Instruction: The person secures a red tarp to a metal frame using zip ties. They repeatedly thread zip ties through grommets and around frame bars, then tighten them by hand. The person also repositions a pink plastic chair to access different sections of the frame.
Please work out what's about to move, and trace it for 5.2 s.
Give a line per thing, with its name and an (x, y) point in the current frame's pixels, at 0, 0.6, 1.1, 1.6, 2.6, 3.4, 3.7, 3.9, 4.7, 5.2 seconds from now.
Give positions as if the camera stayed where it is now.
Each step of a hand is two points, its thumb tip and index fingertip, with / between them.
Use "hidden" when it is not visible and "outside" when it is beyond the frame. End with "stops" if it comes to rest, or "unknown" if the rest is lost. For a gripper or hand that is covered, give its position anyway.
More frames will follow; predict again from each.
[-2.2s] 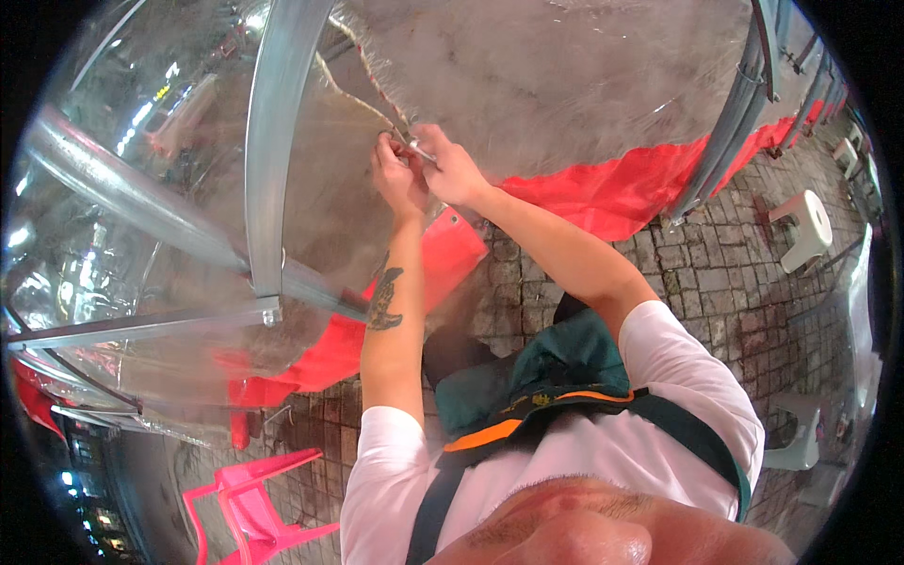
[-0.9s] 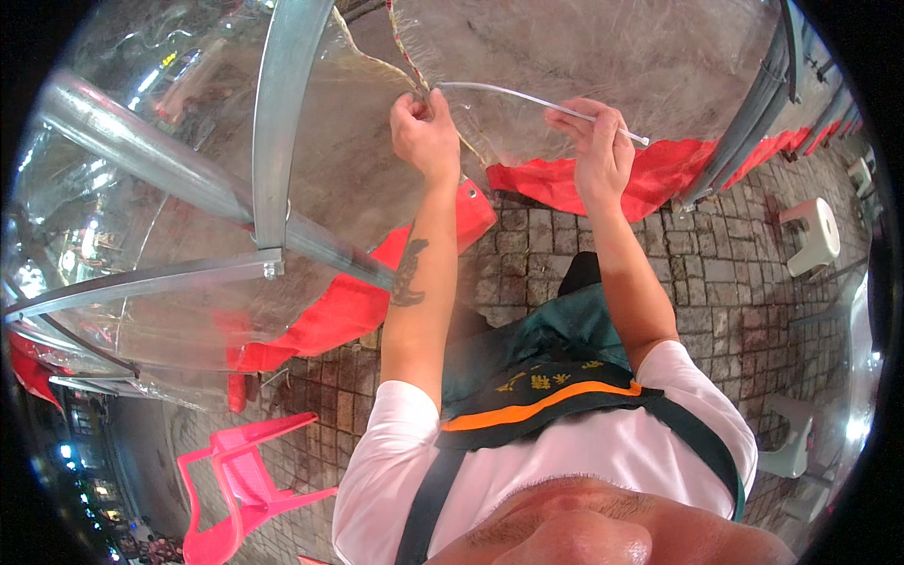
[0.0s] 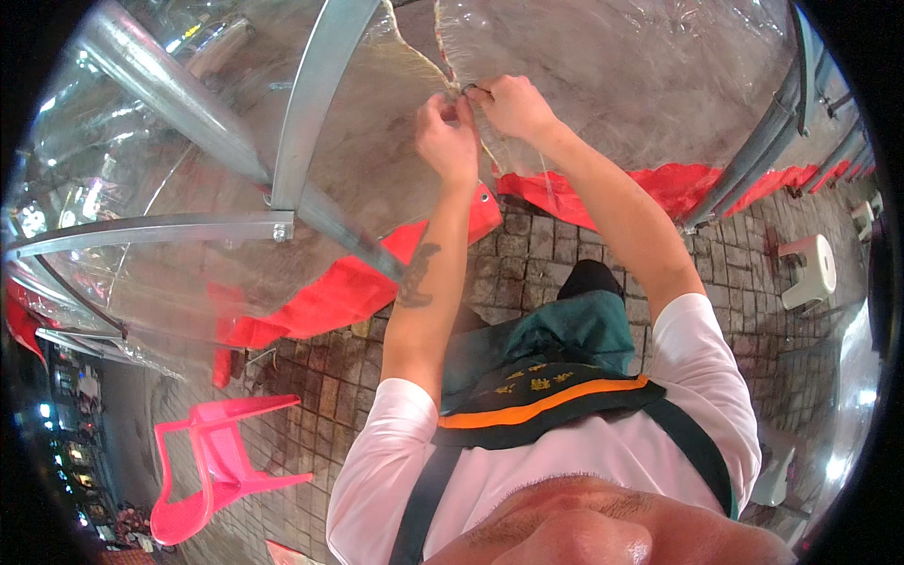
white zip tie: (511, 102) (533, 102) (527, 91) (521, 97) (467, 169) (512, 113) (510, 112) (502, 113) (471, 148) (452, 145)
clear tarp with red border: (614, 78) (614, 79) (622, 78) (627, 81) (608, 101) (610, 120) stops
left hand: (465, 102)/(443, 100) (445, 119)/(433, 110) (444, 106)/(432, 96) (451, 112)/(433, 94) (435, 154)/(442, 147) (427, 153)/(439, 154) (430, 151)/(441, 150) (444, 153)/(446, 152) (455, 179)/(451, 175) (436, 186)/(430, 191)
right hand: (480, 95)/(483, 97) (494, 94)/(486, 89) (491, 91)/(484, 87) (473, 97)/(471, 93) (476, 162)/(469, 163) (520, 127)/(510, 128) (515, 127)/(506, 128) (507, 133)/(498, 133) (460, 165)/(458, 180) (460, 127)/(456, 143)

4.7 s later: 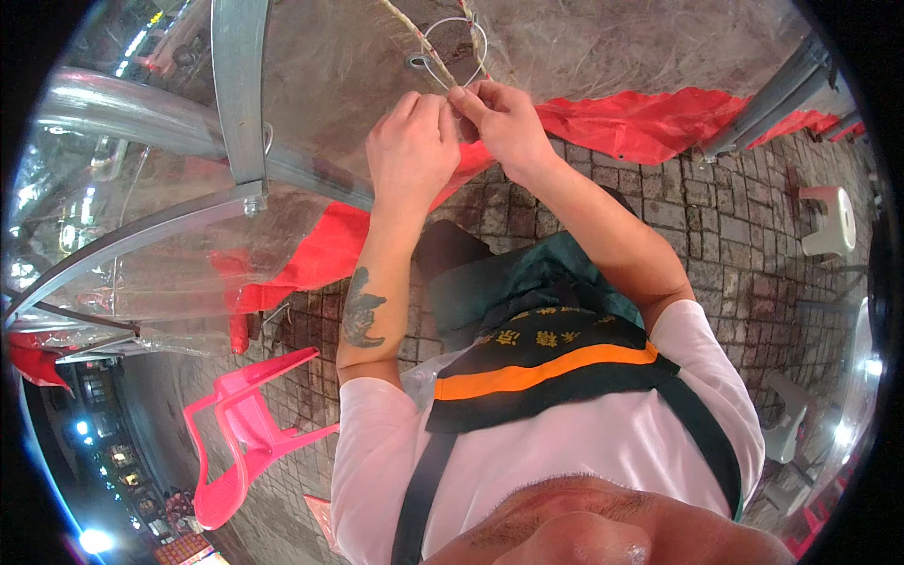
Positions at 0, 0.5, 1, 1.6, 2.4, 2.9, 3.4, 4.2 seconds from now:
white zip tie: (463, 73) (439, 72) (404, 83) (378, 79) (292, 108) stops
left hand: (448, 110)/(442, 107) (427, 121)/(420, 128) (382, 168)/(376, 179) (325, 180)/(320, 176) (418, 341)/(422, 328) (446, 381)/(450, 371) (425, 424)/(426, 416) (416, 403)/(413, 398)
right hand: (452, 94)/(452, 111) (448, 51)/(445, 69) (427, 21)/(426, 34) (447, 31)/(439, 46) (391, 40)/(401, 36) (394, 43)/(393, 42) (480, 253)/(462, 246) (436, 363)/(417, 356)

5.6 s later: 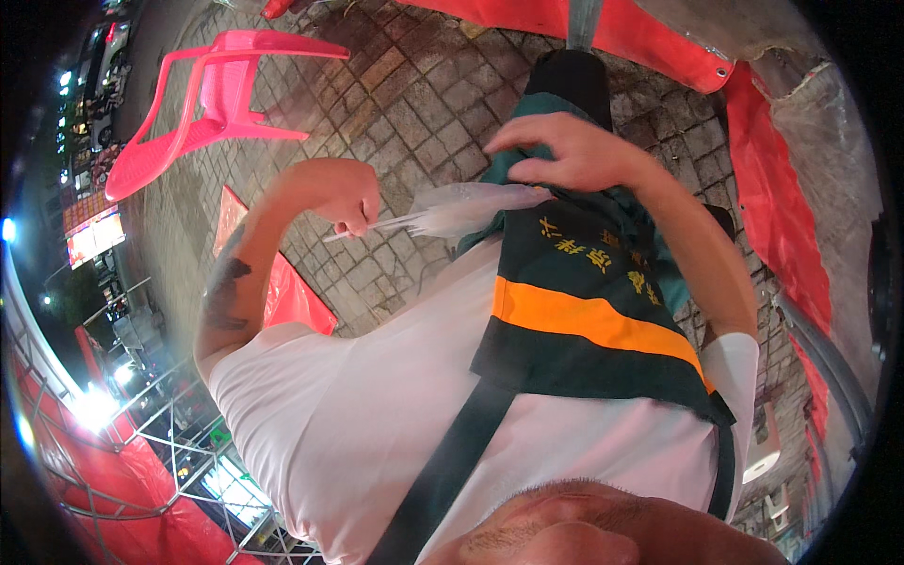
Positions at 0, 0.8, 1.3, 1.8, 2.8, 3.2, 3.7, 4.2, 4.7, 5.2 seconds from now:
white zip tie: (379, 226) (631, 47) (668, 180) (713, 186) (730, 132) (721, 121) (734, 114) (750, 147) stops
clear tarp with red border: (636, 21) (636, 21) (636, 21) (636, 21) outside outside outside outside outside outside
clear tarp with red border: (812, 198) (812, 198) (812, 198) (812, 198) (802, 120) (790, 118) (804, 169) (807, 183) stops
left hand: (357, 237)/(357, 226) outside (654, 154)/(650, 150) (673, 166)/(669, 165) (736, 66)/(722, 67) (729, 79)/(711, 75) (694, 55)/(706, 56) (712, 66)/(730, 74) (708, 72)/(722, 74) (704, 70)/(720, 72)
right hand: (519, 175)/(496, 149) (649, 133)/(631, 92) (721, 169)/(711, 174) (746, 192)/(746, 180) (730, 122)/(726, 117) (715, 96)/(713, 101) (727, 94)/(728, 92) (732, 103)/(729, 93) (728, 102)/(725, 92) (725, 100)/(719, 85)

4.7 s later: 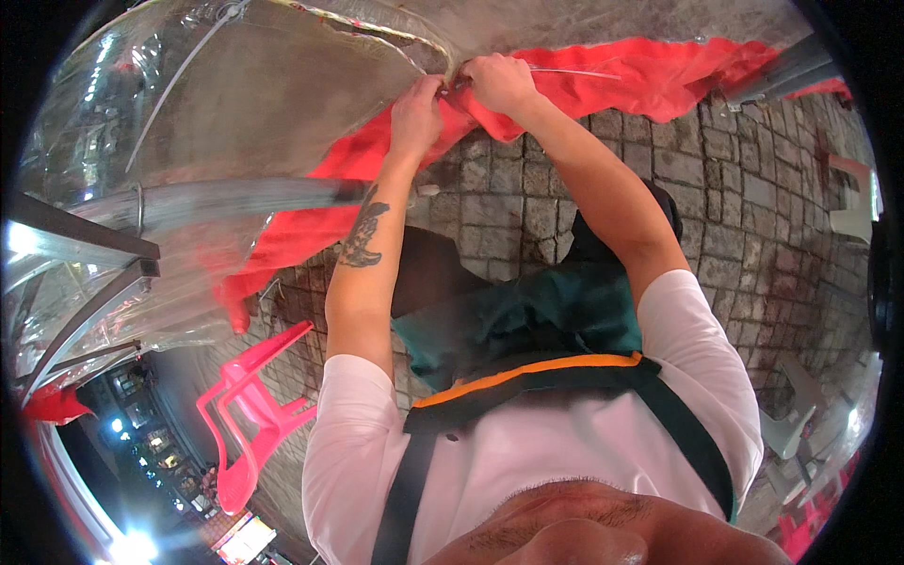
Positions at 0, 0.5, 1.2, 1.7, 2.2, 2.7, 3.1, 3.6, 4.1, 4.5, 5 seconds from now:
white zip tie: (534, 69) (531, 73) (534, 75) (528, 72) (531, 81) (525, 88) (484, 124) (469, 130) (469, 114) stops
clear tarp with red border: (579, 20) (580, 20) (572, 22) (555, 12) (553, 14) (556, 9) (551, 39) stops
left hand: (436, 97)/(441, 81) (433, 101)/(438, 83) (437, 106)/(439, 84) (463, 107)/(431, 99) (442, 115)/(435, 102) (449, 107)/(441, 95) (437, 119)/(433, 120) (410, 130)/(410, 130) (419, 143)/(425, 131) stops
right hand: (478, 83)/(470, 80) (478, 84)/(463, 80) (476, 90)/(470, 83) (472, 87)/(472, 84) (470, 91)/(473, 88) (468, 90)/(474, 86) (470, 119)/(476, 120) (470, 132)/(471, 149) (466, 118)/(466, 122) stops

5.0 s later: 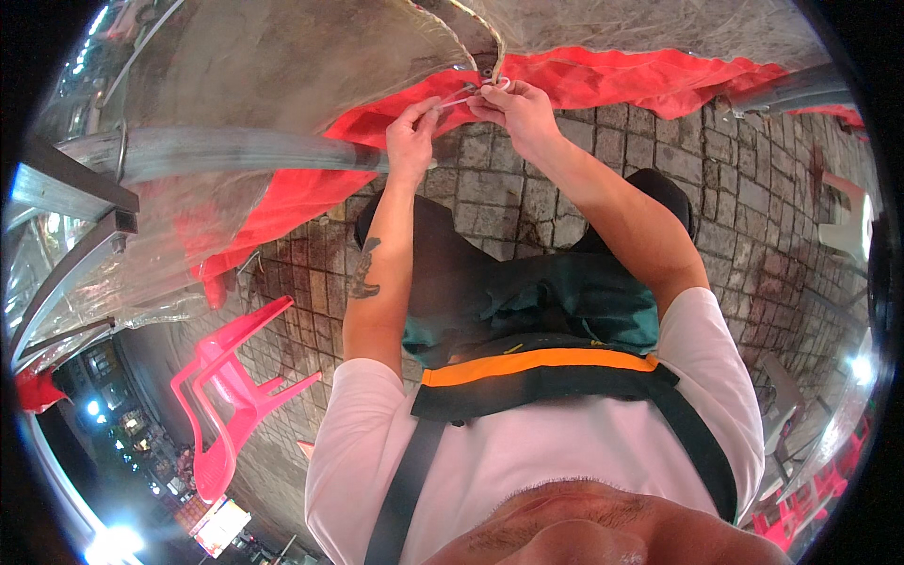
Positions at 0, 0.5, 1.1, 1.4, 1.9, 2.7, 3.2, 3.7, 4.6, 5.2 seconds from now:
white zip tie: (489, 85) (486, 86) (484, 83) (503, 91) (477, 88) (433, 98) (426, 94) (427, 37) stops
clear tarp with red border: (247, 88) (247, 88) (247, 88) (247, 88) (247, 88) (247, 88) (247, 88) (247, 88) (246, 70) (232, 58)
clear tarp with red border: (621, 24) (621, 24) (621, 24) (621, 24) (621, 24) (621, 24) (621, 24) outside (612, 1) outside
left hand: (433, 111)/(436, 100) (445, 113)/(445, 102) (459, 121)/(457, 114) (449, 117)/(448, 93) (435, 115)/(440, 101) (385, 150)/(384, 148) (393, 154)/(392, 149) (429, 81)/(430, 58) (457, 42)/(444, 42) outside
right hand: (487, 86)/(486, 90) (483, 94)/(482, 97) (475, 116)/(472, 115) (448, 115)/(448, 117) (440, 104)/(441, 115) (455, 69)/(456, 79) (456, 53)/(467, 63) (477, 68)/(493, 61) (474, 91)/(476, 61) (482, 97)/(484, 76)

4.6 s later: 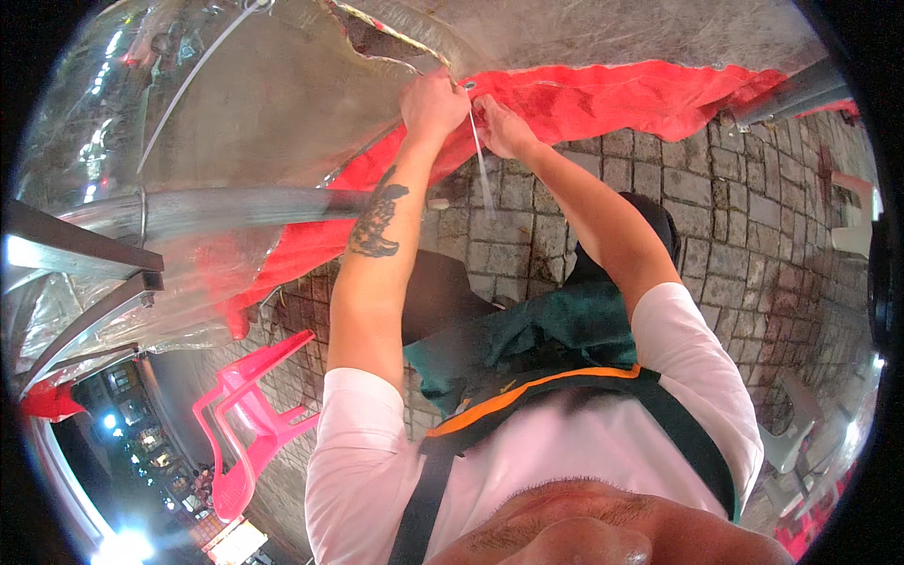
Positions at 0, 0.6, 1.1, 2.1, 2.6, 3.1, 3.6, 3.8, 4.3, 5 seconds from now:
clear tarp with red border: (254, 127) (242, 118) (218, 98) (254, 103) (212, 105) stops
clear tarp with red border: (600, 31) outside (621, 37) outside stops
left hand: (455, 87)/(444, 87) outside (368, 13)/(373, 11) (448, 78)/(437, 88) (472, 177)/(457, 162) (525, 144)/(532, 121) (435, 229)/(449, 208) (304, 364)/(311, 352) outside outside
right hand: (477, 132)/(478, 101) (486, 138)/(488, 116) (522, 103)/(533, 96) (514, 212)/(517, 194) (509, 217)/(503, 196) (498, 196)/(506, 192) (565, 247)/(567, 228) (607, 351)/(610, 329) (656, 500)/(655, 503) (491, 509)/(500, 511)

